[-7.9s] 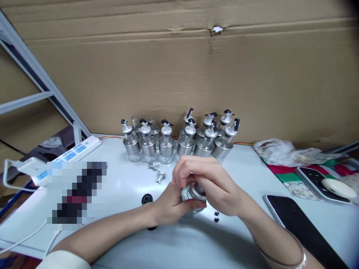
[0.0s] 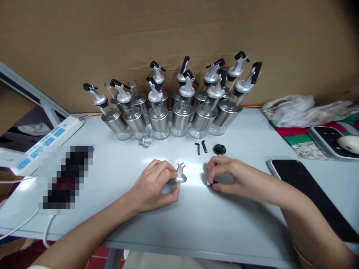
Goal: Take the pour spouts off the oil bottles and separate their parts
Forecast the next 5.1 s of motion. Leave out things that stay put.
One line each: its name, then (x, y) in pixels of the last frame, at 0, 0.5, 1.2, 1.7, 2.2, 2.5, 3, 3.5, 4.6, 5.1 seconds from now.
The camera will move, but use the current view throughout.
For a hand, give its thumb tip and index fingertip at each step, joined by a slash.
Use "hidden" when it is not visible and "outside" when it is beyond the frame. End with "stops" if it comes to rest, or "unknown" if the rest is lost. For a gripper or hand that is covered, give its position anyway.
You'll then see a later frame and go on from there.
silver pour spout body: (180, 175) (184, 178) (187, 179) (189, 185) (189, 185) (190, 186) (190, 184) (191, 182) (190, 166) (191, 169)
small black spout cap: (214, 185) (193, 168) (195, 167) (197, 174) (198, 174) (199, 176) (199, 173) (200, 173) hidden hidden
left hand: (176, 184)/(178, 179) (179, 188)/(180, 181) (181, 189)/(185, 180) (183, 194)/(186, 185) (183, 196)/(188, 186) (185, 198)/(188, 187) (183, 196)/(185, 181) (179, 189)/(184, 180) (155, 157)/(157, 155) (155, 158)/(158, 157)
right hand: (214, 187)/(212, 188) (195, 169)/(186, 166) (195, 169)/(182, 166) (198, 174)/(185, 174) (196, 170)/(184, 175) (198, 170)/(187, 176) (199, 168)/(187, 175) (199, 166)/(189, 174) (198, 160)/(193, 162) (196, 164)/(195, 166)

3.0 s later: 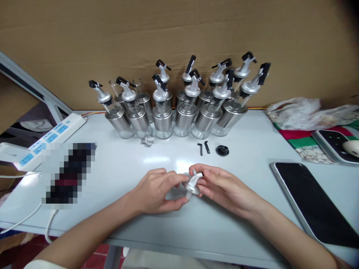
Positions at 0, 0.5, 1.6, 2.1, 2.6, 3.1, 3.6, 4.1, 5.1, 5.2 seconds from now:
black ribbed stopper: (223, 150) (223, 150) (223, 150) (223, 150) (223, 150) (223, 152) (201, 157) (185, 171) (175, 167) (177, 166)
black ribbed stopper: hidden hidden (153, 198) (153, 198) (153, 198) (153, 198) (153, 196) (152, 162) hidden hidden
silver pour spout body: (194, 185) (194, 182) (193, 166) (194, 169) (195, 166) (223, 146) (214, 154) (200, 170) (191, 169) (192, 167)
left hand: (185, 197)/(188, 181) (182, 189)/(187, 180) (158, 156)/(160, 155) (158, 157)/(160, 156) (151, 152)/(154, 144) (159, 159)/(161, 156) (155, 208)/(163, 195) (163, 167)/(164, 159) (178, 176)/(170, 175) (175, 174)/(172, 173)
right hand: (203, 168)/(190, 176) (203, 167)/(192, 174) (201, 160)/(196, 163) (199, 164)/(197, 167) (200, 163)/(198, 165) (234, 137)/(226, 142) (228, 144)/(218, 151) (215, 157)/(204, 165) (205, 164)/(199, 166) (206, 163)/(200, 164)

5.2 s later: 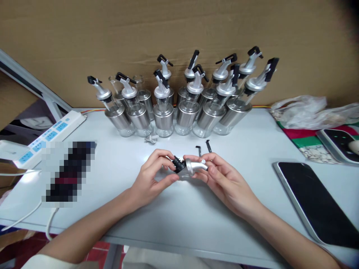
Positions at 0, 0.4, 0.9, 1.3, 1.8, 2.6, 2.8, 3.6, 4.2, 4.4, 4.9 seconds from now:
black ribbed stopper: (178, 165) (180, 166) (183, 169) (185, 177) (186, 181) (187, 183) (186, 183) (182, 181) (186, 178) (185, 181) (185, 190)
silver pour spout body: (194, 167) (195, 165) (196, 166) (194, 171) (195, 174) (194, 176) (194, 176) (188, 178) (186, 170) (183, 173) (185, 180)
left hand: (176, 173)/(174, 173) (175, 172)/(173, 158) (176, 173)/(175, 170) (183, 187)/(188, 162) (181, 188)/(197, 168) (183, 189)/(195, 174) (183, 189)/(195, 176) (180, 180)/(186, 174) (185, 186)/(174, 185) (184, 186)/(174, 190) (182, 196)/(173, 198)
right hand: (208, 162)/(202, 164) (209, 161)/(203, 162) (211, 161)/(203, 161) (207, 163)/(200, 166) (204, 164)/(200, 168) (204, 167)/(201, 172) (204, 168)/(203, 173) (190, 176)/(185, 175) (188, 186)/(190, 177) (187, 189)/(185, 177) (191, 202)/(189, 187)

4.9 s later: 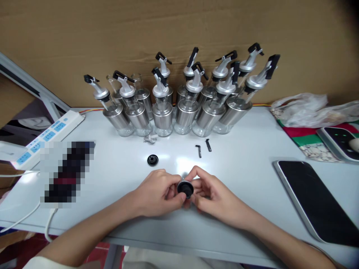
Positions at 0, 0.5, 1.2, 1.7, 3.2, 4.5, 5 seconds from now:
black ribbed stopper: (185, 190) (186, 190) (187, 192) (188, 177) (175, 183) (177, 185) (172, 187)
silver pour spout body: (185, 179) (185, 179) (186, 181) (188, 167) (180, 179) stops
black spout lever: (199, 150) (199, 150) (199, 150) (199, 150) (196, 159) (191, 175) (189, 175)
left hand: (182, 196)/(172, 198) (184, 196)/(173, 196) (184, 198)/(172, 198) (182, 184)/(182, 173) (189, 191)/(185, 166) (189, 195)/(187, 167) (183, 188)/(188, 167)
right hand: (191, 202)/(189, 187) (192, 202)/(191, 185) (190, 205)/(194, 193) (191, 184)/(194, 177) (205, 164)/(205, 168) (194, 184)/(201, 194) (193, 187)/(199, 195)

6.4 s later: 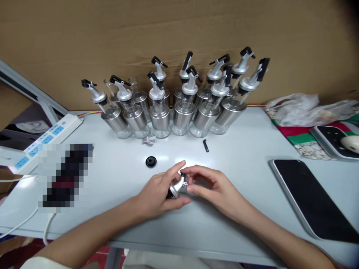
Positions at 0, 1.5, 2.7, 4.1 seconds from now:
glass oil bottle with steel sleeve: (140, 100) (110, 23) (186, 160) (190, 168)
black ribbed stopper: (170, 194) (229, 189) (192, 148) hidden
silver pour spout body: (178, 186) (229, 177) (195, 137) (203, 154)
black spout lever: (185, 179) (221, 158) hidden hidden
left hand: (188, 200)/(185, 161) outside (200, 162)/(176, 143) (204, 167)/(211, 158)
right hand: (184, 187)/(180, 177) (227, 152)/(212, 158) (202, 93)/(193, 132) unknown

